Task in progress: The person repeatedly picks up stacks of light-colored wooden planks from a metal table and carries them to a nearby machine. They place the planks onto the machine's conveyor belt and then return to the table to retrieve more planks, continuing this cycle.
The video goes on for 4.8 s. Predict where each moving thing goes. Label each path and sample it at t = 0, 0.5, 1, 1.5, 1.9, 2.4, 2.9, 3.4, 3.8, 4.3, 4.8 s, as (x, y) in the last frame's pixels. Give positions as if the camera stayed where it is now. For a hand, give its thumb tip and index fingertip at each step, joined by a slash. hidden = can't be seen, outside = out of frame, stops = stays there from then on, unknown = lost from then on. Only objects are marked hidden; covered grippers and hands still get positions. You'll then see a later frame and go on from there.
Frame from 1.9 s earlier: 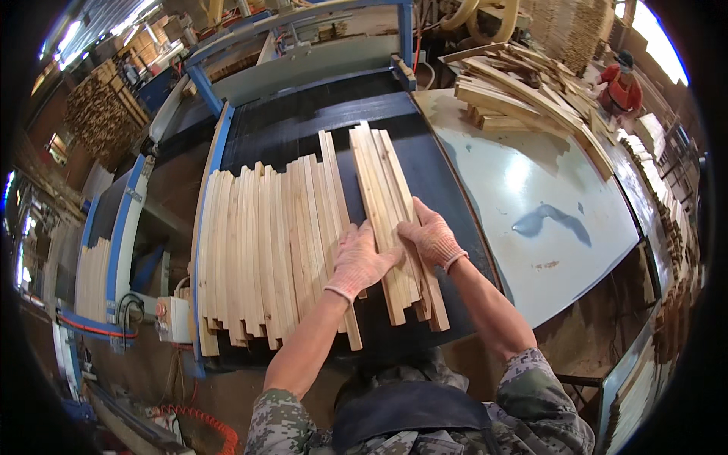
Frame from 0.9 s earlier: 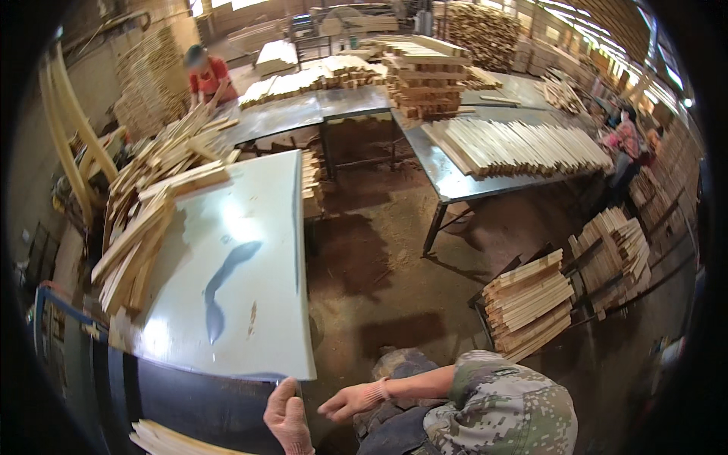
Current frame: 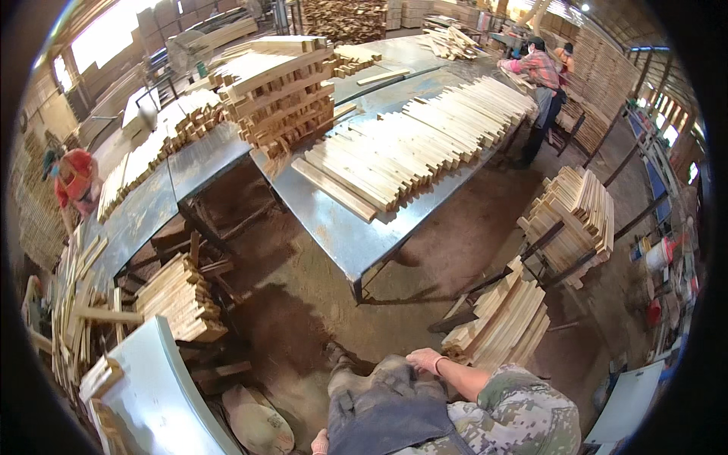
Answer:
wide batch of pale wooden planks: (350, 174) (350, 174) (350, 174) (344, 175) (341, 182) (341, 216) (284, 278) outside outside hidden hidden
left hand: (325, 427)/(329, 431) (278, 327)/(279, 333) (319, 233)/(311, 238) (311, 210)/(304, 215) (307, 202)/(292, 209) (320, 242)/(316, 252) (282, 327)/(276, 322) outside outside unknown
right hand: (405, 357)/(408, 361) (395, 272)/(407, 264) (426, 180)/(442, 177) (408, 204)/(410, 203) (384, 169)/(386, 165) (382, 207)/(379, 207) (348, 245)/(341, 246) (215, 397)/(205, 400) outside outside unknown

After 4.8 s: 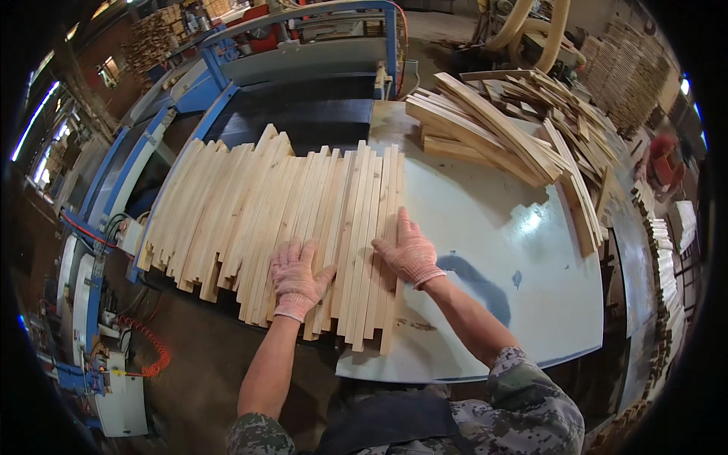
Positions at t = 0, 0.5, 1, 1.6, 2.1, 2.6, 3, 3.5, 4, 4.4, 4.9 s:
wide batch of pale wooden planks: (332, 239) (308, 234) (312, 240) (333, 234) (321, 122) (321, 122) (321, 122) hidden hidden hidden hidden
narrow bundle of wooden planks: hidden (376, 246) (406, 261) (408, 271) (408, 271) (408, 271) (408, 271) (408, 271) hidden hidden hidden
left hand: (330, 269)/(309, 243) (335, 265)/(310, 237) (299, 262)/(276, 232) (139, 235)/(121, 228) (132, 253)/(127, 242) (260, 411)/(284, 417) (382, 449)/(391, 447) (480, 449)/(477, 448) (572, 410)/(565, 410) (589, 397)/(581, 397) (623, 372)/(617, 372)
right hand: (374, 244)/(403, 214) (349, 228)/(360, 198) (377, 248)/(389, 214) (352, 252)/(378, 230) (340, 253)/(374, 233) (300, 393)/(311, 367) (409, 446)/(418, 422) (481, 454)/(480, 442) (481, 453)/outside (508, 435)/(503, 435) (593, 401)/(586, 404)

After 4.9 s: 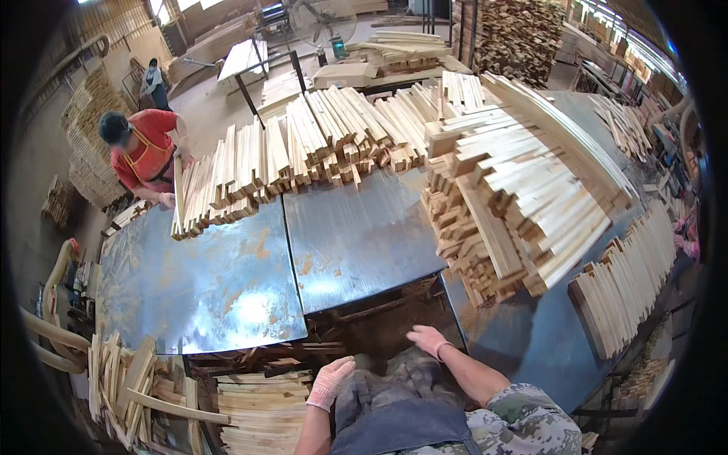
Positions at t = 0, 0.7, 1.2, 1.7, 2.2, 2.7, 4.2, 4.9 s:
single pale wooden plank: hidden (307, 133) (307, 122) (333, 146) (240, 179) (214, 176) hidden hidden
left hand: (353, 364)/(355, 360) (300, 297)/(305, 301) (308, 274)/(311, 277) (313, 203)/(302, 164) (252, 221)/(240, 221) (220, 195)/(211, 197) (296, 146)/(293, 148) (295, 144)/(294, 146)
right hand: (409, 339)/(414, 338) (320, 175)/(330, 174) (314, 159)/(323, 162) (365, 111)/(368, 110) (354, 129)/(360, 131) (365, 130)/(383, 125) (343, 131)/(360, 137) (344, 130)/(358, 135)

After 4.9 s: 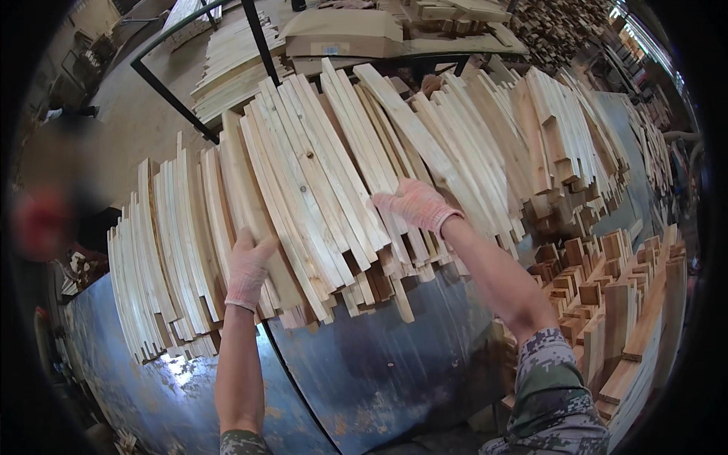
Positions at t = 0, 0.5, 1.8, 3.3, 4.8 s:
batch of knotty wooden planks: (316, 182) (326, 202) outside hidden hidden
left hand: (274, 238)/(271, 227) (307, 252)/(264, 237) outside unknown
right hand: (381, 198)/(403, 193) (370, 209)/(396, 212) outside unknown

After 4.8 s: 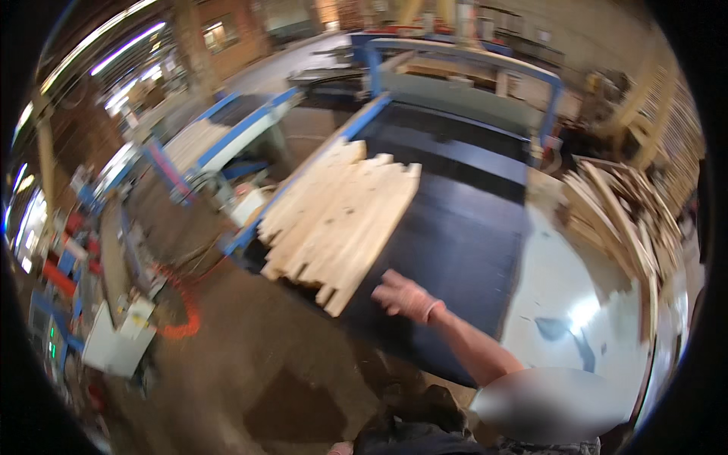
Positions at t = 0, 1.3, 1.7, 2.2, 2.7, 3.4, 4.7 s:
left hand: (353, 434)/(354, 436) (564, 439)/(557, 437) (591, 445)/(586, 441) unknown
right hand: (374, 294)/(378, 291) outside unknown

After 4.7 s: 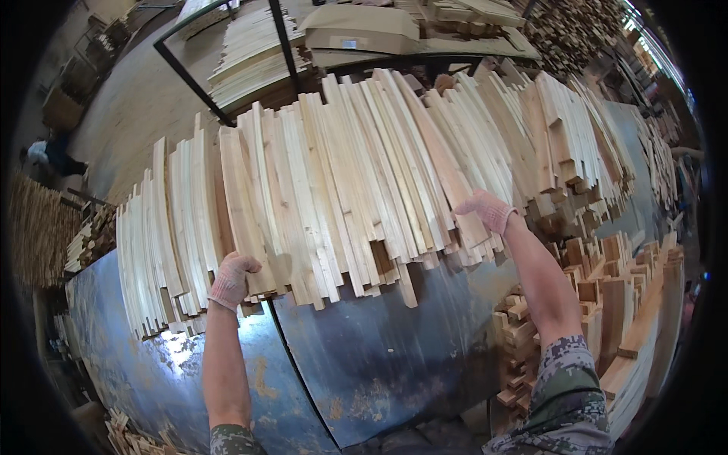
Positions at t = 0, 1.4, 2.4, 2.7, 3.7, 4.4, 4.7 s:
large batch of wooden planks: (347, 188) (365, 280) (330, 440) outside hidden hidden hidden
left hand: (252, 263)/(251, 261) (286, 340)/(267, 313) outside outside unknown
right hand: (454, 207)/(457, 203) (458, 279)/(458, 258) (446, 417)/(423, 396) outside unknown

